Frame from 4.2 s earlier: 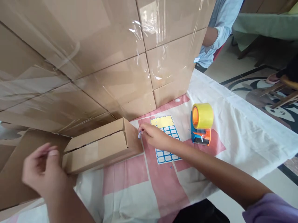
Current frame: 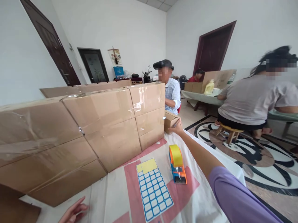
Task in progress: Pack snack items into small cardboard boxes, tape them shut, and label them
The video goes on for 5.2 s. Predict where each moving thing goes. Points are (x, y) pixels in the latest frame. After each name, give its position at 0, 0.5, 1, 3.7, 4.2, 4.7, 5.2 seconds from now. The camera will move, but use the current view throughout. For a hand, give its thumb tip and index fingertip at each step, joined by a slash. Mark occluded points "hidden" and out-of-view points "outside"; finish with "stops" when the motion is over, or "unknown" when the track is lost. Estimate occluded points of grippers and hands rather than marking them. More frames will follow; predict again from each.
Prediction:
small cardboard box: (16, 211) (16, 211) outside outside outside outside outside
right hand: (168, 129)/(180, 118) (180, 140)/(188, 134) (197, 192)/(196, 186) outside/(124, 205) outside/(124, 207) outside/(126, 217) outside

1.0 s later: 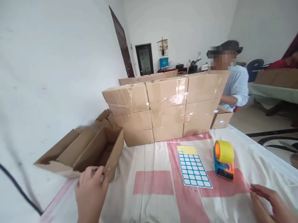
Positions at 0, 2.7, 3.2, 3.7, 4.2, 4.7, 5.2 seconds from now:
small cardboard box: (100, 153) (147, 180) (145, 179) (143, 180) (150, 181) (150, 182) (151, 188)
red snack packet: hidden hidden (150, 172) (153, 186) (155, 183) (155, 181) (155, 179)
right hand: (251, 193)/(251, 189) (172, 207)/(173, 163) (172, 211)/(174, 164) (173, 208)/(178, 168) (177, 205)/(172, 176) (176, 204)/(173, 177) (176, 202)/(173, 188)

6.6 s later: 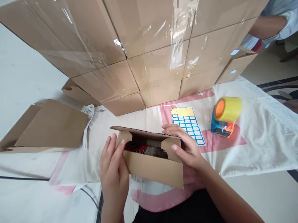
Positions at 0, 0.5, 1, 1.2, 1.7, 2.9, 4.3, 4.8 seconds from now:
small cardboard box: (150, 157) (151, 158) (150, 155) (151, 156) (147, 142) (138, 145) stops
orange and blue tape dispenser with yellow tape: (226, 116) (226, 116) (226, 116) (226, 116) (223, 119) (218, 176) hidden outside
left hand: (120, 157)/(122, 141) (140, 163)/(149, 147) (158, 173)/(160, 155) (161, 173)/(163, 156) (161, 144)/(155, 130) (211, 211)/(209, 205) outside/(199, 221) outside
right hand: (171, 147)/(166, 135) (183, 178)/(167, 157) unknown

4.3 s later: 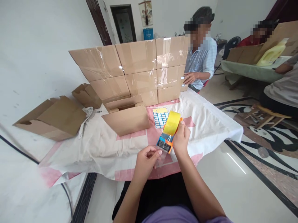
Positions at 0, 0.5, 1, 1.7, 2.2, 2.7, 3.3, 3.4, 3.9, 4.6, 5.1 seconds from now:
small cardboard box: (127, 116) (127, 116) (127, 116) (127, 116) (127, 116) (127, 116) (131, 117) stops
orange and blue tape dispenser with yellow tape: hidden (170, 134) (164, 140) (189, 111) stops
strip of clear tape: hidden hidden (157, 156) (146, 145) (138, 144) (146, 133) (139, 103) (136, 102) (124, 109) (127, 110) hidden
left hand: (161, 150)/(159, 155) (165, 155)/(165, 158) (161, 156)/(163, 159) (144, 145)/(147, 143) (139, 146)/(143, 144) (127, 140)/(128, 136) (126, 107)/(125, 101) (126, 109)/(128, 107) (118, 113)/(117, 101) (123, 116)/(127, 116) (133, 118)/(129, 111)

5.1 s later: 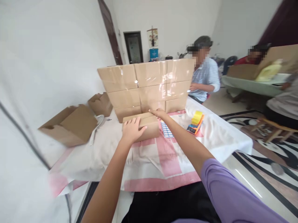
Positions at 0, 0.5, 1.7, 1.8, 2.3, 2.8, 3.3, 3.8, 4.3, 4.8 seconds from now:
small cardboard box: (141, 127) (140, 127) (134, 123) stops
sheet of blue-bordered labels: (167, 129) (172, 127) (172, 120) (171, 120) (169, 124) (169, 127) (170, 129) stops
left hand: (145, 127)/(141, 120) (147, 127)/(145, 120) (172, 129)/(167, 121) (170, 125)/(163, 118) (164, 122)/(163, 117) (166, 125)/(164, 117) (168, 127)/(166, 119) (167, 125)/(165, 122) stops
right hand: (149, 112)/(155, 115) (165, 128)/(171, 124) (167, 118)/(169, 118) (168, 118)/(169, 118) (168, 119)/(167, 114) (168, 121)/(169, 123) (167, 122)/(167, 120) (167, 122)/(169, 123) (168, 123)/(167, 122) (167, 121)/(166, 118)

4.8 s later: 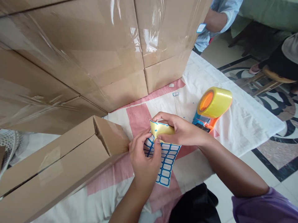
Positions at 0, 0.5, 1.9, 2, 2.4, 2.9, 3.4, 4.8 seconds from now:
small cardboard box: (64, 168) (64, 168) (64, 168) (64, 168) (64, 168) (64, 168) (82, 163) (80, 165)
sheet of blue-bordered labels: (162, 153) (162, 154) (167, 125) stops
small blue-bordered label: (152, 138) (152, 138) (148, 133) (149, 137) (148, 134) (146, 141) (132, 156) (127, 151)
strip of clear tape: (51, 163) (51, 163) (51, 163) (51, 163) (51, 163) (51, 163) (60, 167) (57, 169)
left hand: (156, 140)/(152, 134) (153, 142)/(152, 137) (144, 140)/(141, 131) (147, 138)/(140, 129) (144, 138)/(142, 135) (1, 197)/outside (14, 183)/(37, 156) outside/(28, 160)
right hand: (158, 139)/(153, 128) (160, 138)/(153, 126) (151, 135)/(156, 140) (152, 138)/(158, 142) (150, 136)/(151, 139) (150, 138)/(151, 144) (136, 152)/(136, 156) (128, 150)/(131, 151)

